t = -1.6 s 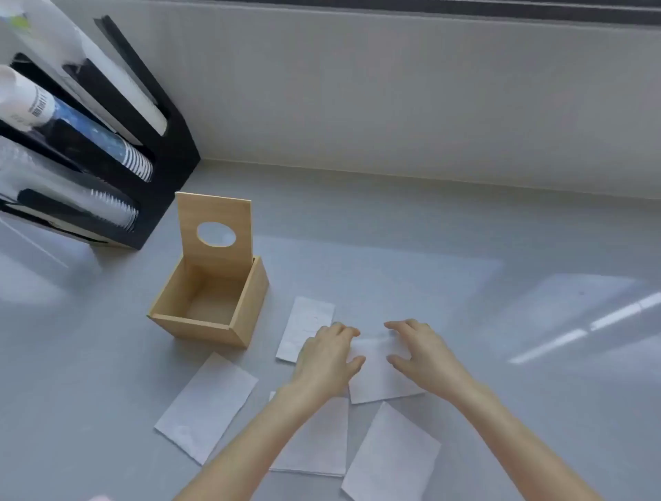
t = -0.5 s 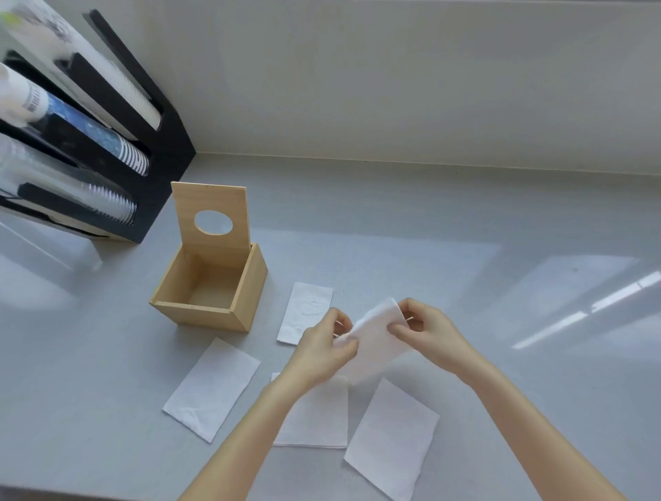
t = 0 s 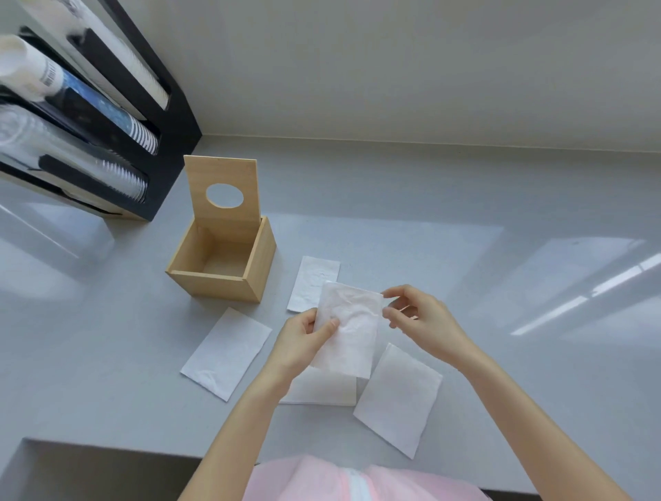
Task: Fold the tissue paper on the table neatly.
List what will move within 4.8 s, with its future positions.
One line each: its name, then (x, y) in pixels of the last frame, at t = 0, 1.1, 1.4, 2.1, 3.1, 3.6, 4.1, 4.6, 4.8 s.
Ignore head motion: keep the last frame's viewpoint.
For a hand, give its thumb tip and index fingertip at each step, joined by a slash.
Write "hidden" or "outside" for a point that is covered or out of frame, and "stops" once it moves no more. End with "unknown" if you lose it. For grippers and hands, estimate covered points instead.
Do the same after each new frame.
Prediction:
white folded tissue: (347, 330) (313, 335) (306, 335) hidden hidden hidden hidden hidden hidden
white folded tissue: (399, 399) (368, 353) (341, 351) (287, 350) (261, 348) (258, 347) hidden hidden hidden
white folded tissue: (320, 384) (320, 384) (320, 384) (320, 384) (308, 355) (293, 306) (234, 342) (208, 351) (201, 352)
left hand: (338, 316)/(344, 318) (303, 322)/(319, 324) (303, 323)/(325, 332) (265, 330)/(281, 333) (236, 334)/(251, 335) (232, 337)/(250, 335) (212, 336)/(237, 331) (204, 345)/(218, 339) (195, 346)/(207, 339)
right hand: (382, 308)/(377, 298) (372, 335)/(373, 329) (335, 324)/(334, 314) (275, 317)/(269, 307) (326, 344)/(326, 344) (317, 299)/(309, 294) (247, 345)/(248, 335) (226, 353)/(222, 339) (237, 338)/(234, 337)

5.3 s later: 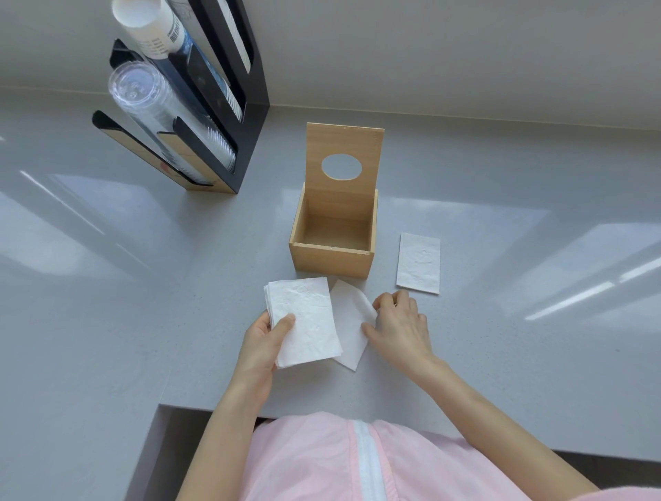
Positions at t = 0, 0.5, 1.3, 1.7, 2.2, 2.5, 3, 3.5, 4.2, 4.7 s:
white folded tissue: (352, 323) (369, 294) (340, 323) (344, 323) (336, 318) (339, 320) (339, 321) (338, 318) hidden hidden
white folded tissue: (419, 263) (419, 263) (419, 263) (419, 263) (419, 263) (418, 262) (418, 265) (402, 270) (340, 319) (335, 299)
left hand: (293, 313)/(301, 306) (300, 319)/(308, 311) (311, 304)/(338, 306) (329, 316)/(341, 310) (322, 310)/(336, 305) (326, 312)/(338, 307) (325, 314)/(338, 309) (323, 310)/(337, 305) (326, 309)/(336, 304) (325, 297)/(331, 283)
right hand: (368, 317)/(376, 304) (390, 292)/(391, 289) (353, 312)/(353, 302) (356, 311)/(355, 300) (422, 267)/(448, 262) (422, 270)/(446, 263) (428, 274)/(432, 266) (400, 282)/(402, 247) (348, 322)/(345, 309) (339, 315)/(345, 303)

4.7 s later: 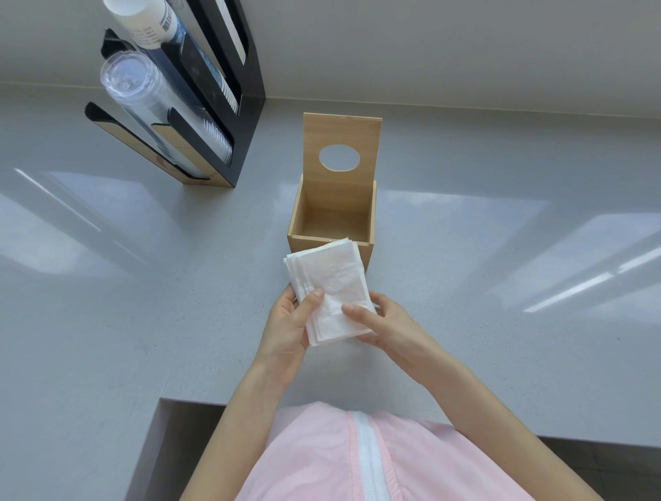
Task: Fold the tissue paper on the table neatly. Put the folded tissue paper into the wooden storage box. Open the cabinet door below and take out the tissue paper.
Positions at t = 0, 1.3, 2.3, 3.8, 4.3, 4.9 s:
white folded tissue: (335, 290) (338, 237) (337, 221) (337, 225) stops
left hand: (325, 289)/(331, 274) (304, 224)/(303, 221) (304, 213)/(313, 205) (326, 223)/(330, 225) (317, 238)/(317, 206) (342, 342)/(319, 287)
right hand: (339, 306)/(345, 295) (374, 229)/(372, 231) (368, 215)/(360, 215) (347, 219)/(351, 232) (352, 251)/(352, 208) (386, 344)/(391, 288)

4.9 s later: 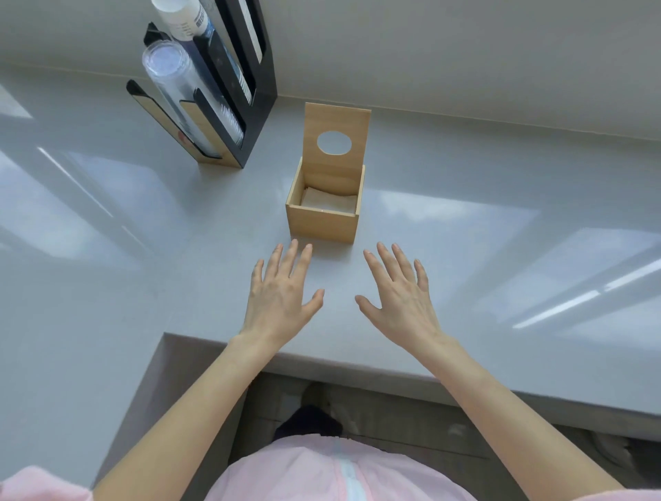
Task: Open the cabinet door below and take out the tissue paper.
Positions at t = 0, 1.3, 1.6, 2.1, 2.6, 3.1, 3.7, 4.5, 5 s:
white cabinet door: (299, 369) (299, 369) (299, 369) (299, 369) (289, 373) (276, 392) (230, 425) (208, 431) (171, 435)
left hand: (322, 287)/(307, 241) (281, 425)/(269, 370) (290, 417)/(283, 368) (306, 419)/(304, 373) (319, 404)/(319, 361) (295, 443)/(306, 415) outside outside (215, 497)/(208, 446)
right hand: (359, 292)/(367, 247) (314, 438)/(331, 380) (314, 429)/(326, 378) (349, 395)/(353, 355) (357, 417)/(356, 374) (352, 449)/(336, 422) outside outside outside/(253, 463)

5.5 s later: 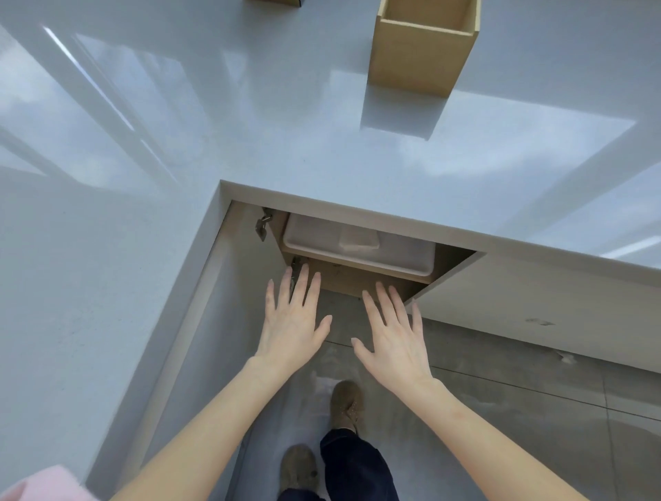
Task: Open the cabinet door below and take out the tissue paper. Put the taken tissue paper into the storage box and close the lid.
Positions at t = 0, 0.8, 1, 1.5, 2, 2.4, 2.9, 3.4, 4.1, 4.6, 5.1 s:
stack of white tissues: (359, 239) (359, 239) (359, 239) (359, 239) (353, 234) (355, 233) (331, 262) (301, 294) (251, 192) (440, 11) outside
left hand: (329, 310)/(314, 266) (342, 273)/(330, 238) (342, 270)/(331, 237) (343, 247)/(333, 234) (347, 238)/(337, 235) (351, 240)/(345, 242) (323, 256)/(338, 260) (314, 295)/(316, 289) (297, 217)/(308, 210) (376, 74)/(383, 104) (417, 11)/(418, 39)
right hand: (353, 332)/(364, 286) (365, 283)/(379, 249) (365, 281)/(379, 248) (370, 252)/(383, 239) (362, 240)/(379, 236) (359, 237)/(371, 235) (341, 276)/(347, 267) (325, 308)/(329, 295) (297, 248)/(298, 227) (411, 145)/(406, 127) (492, 36)/(474, 35)

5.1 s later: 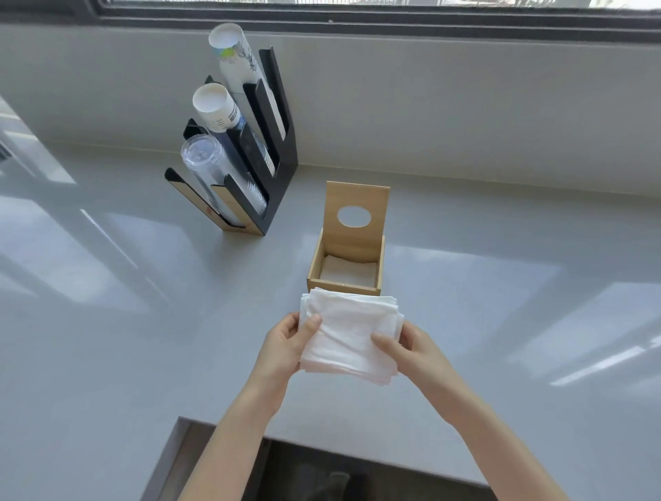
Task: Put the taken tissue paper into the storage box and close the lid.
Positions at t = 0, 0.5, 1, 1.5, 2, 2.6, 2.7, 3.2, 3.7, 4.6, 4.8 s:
stack of white tissues: (350, 335) (338, 265) (347, 251) (350, 255) (348, 265) (350, 267) (349, 270) (350, 272) (348, 271) (341, 259) (341, 259)
left hand: (320, 313)/(327, 318) (306, 244)/(308, 247) (320, 232)/(316, 231) (327, 242)/(319, 242) (324, 253)/(324, 248) (335, 249)/(337, 244) (337, 260)/(338, 259) (335, 268)/(332, 272) (341, 257)/(348, 259) (337, 187)/(341, 183) (334, 184)/(337, 181)
right hand: (373, 329)/(363, 323) (370, 263)/(360, 258) (378, 247)/(377, 246) (382, 247)/(386, 247) (380, 262)/(374, 262) (370, 254)/(363, 252) (370, 265)/(357, 266) (369, 273)/(358, 275) (362, 256)/(350, 259) (379, 195)/(370, 185) (376, 193)/(367, 186)

